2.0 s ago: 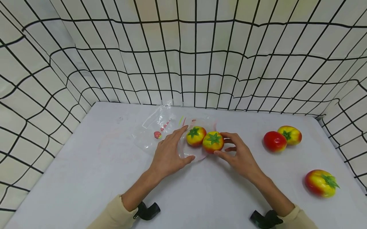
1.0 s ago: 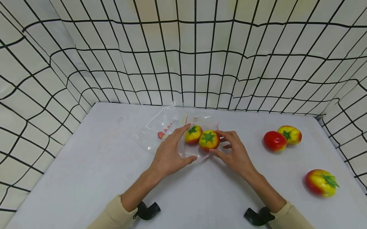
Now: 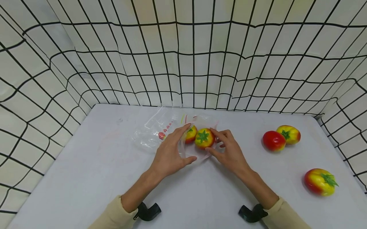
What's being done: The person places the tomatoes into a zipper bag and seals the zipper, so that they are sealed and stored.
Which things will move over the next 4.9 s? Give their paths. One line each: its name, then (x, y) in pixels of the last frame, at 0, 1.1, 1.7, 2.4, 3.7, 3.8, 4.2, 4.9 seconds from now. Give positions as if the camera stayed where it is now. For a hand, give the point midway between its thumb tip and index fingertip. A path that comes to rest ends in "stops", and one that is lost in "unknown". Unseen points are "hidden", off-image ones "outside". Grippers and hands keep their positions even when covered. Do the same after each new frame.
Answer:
right hand: (201, 140) (202, 142) (213, 140) (228, 136) (257, 128) (259, 128) (265, 127) (272, 131)

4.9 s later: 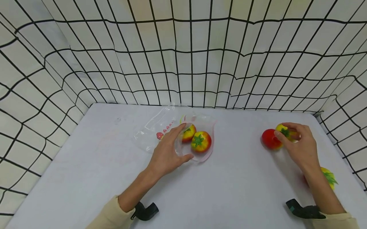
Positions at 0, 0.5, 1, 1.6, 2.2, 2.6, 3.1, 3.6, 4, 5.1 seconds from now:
mostly red tomato: (272, 139) (271, 139) (266, 139) (261, 140) (254, 141) (249, 139) (243, 139) (236, 140) (231, 142) (222, 146)
red and yellow tomato: (287, 133) (285, 133) (284, 133) (282, 134) (278, 135) (272, 136) (269, 136) stops
right hand: (271, 129) (265, 133) (260, 137) (253, 140) (247, 142) (243, 140) (238, 141) (232, 142) (227, 144) (220, 147)

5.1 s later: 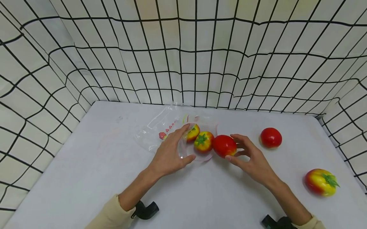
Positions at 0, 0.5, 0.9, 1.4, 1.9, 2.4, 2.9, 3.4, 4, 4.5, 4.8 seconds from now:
red and yellow tomato: (192, 132) (191, 131) (188, 129) (185, 125) (182, 123) (181, 122) (181, 122) (181, 122) (179, 121) (177, 121) (175, 121)
red and yellow tomato: (204, 142) (201, 141) (198, 140) (196, 139) (193, 137) (192, 133) (193, 132) (193, 132) (192, 129) (190, 126) (188, 125)
mostly red tomato: (224, 146) (221, 145) (217, 144) (214, 147) (210, 142) (207, 136) (206, 134) (206, 135) (204, 135) (202, 131) (200, 131)
right hand: (222, 147) (217, 147) (213, 146) (210, 149) (206, 145) (204, 140) (204, 139) (202, 138) (201, 136) (199, 134) (199, 133)

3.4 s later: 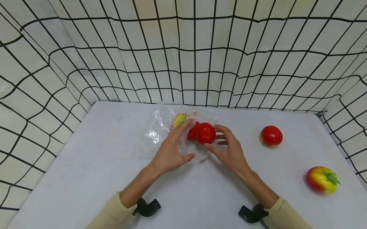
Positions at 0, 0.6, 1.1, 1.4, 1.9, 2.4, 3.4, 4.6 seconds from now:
red and yellow tomato: (193, 131) (192, 128) (190, 125) stops
right hand: (202, 137) (201, 135) (200, 132) (199, 131) (203, 132) (215, 130) (239, 125) (254, 123)

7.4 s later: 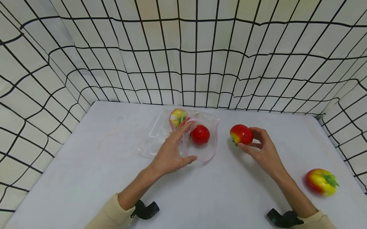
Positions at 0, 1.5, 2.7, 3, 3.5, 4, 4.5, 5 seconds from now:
red and yellow tomato: (178, 118) (178, 118) (178, 118) (176, 117) (174, 116) (174, 113) (172, 112) (175, 111)
red and yellow tomato: (189, 126) (189, 126) (189, 126) (187, 124) (185, 123) (185, 121) stops
mostly red tomato: (200, 135) (200, 135) (202, 134) (201, 132) (198, 132) (199, 131) (198, 130) (198, 128)
red and yellow tomato: (241, 135) (222, 141) (211, 146) (209, 144) (203, 146) (199, 148) (198, 146) (196, 144)
right hand: (237, 137) (220, 144) (209, 147) (208, 146) (201, 147) (197, 148) (195, 146) (194, 145)

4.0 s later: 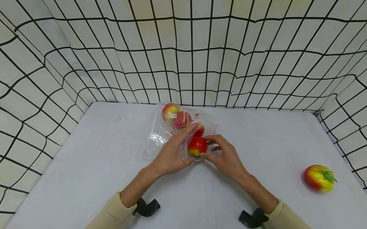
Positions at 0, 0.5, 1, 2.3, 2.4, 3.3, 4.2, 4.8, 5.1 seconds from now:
red and yellow tomato: (197, 146) (196, 145) (194, 142) (190, 142) (189, 142) (185, 141) (189, 144) stops
left hand: (190, 143) (189, 142) (184, 136) (180, 129) stops
right hand: (195, 147) (193, 145) (192, 144) (188, 145) (186, 145) (182, 144) (202, 139) (218, 137) (227, 135)

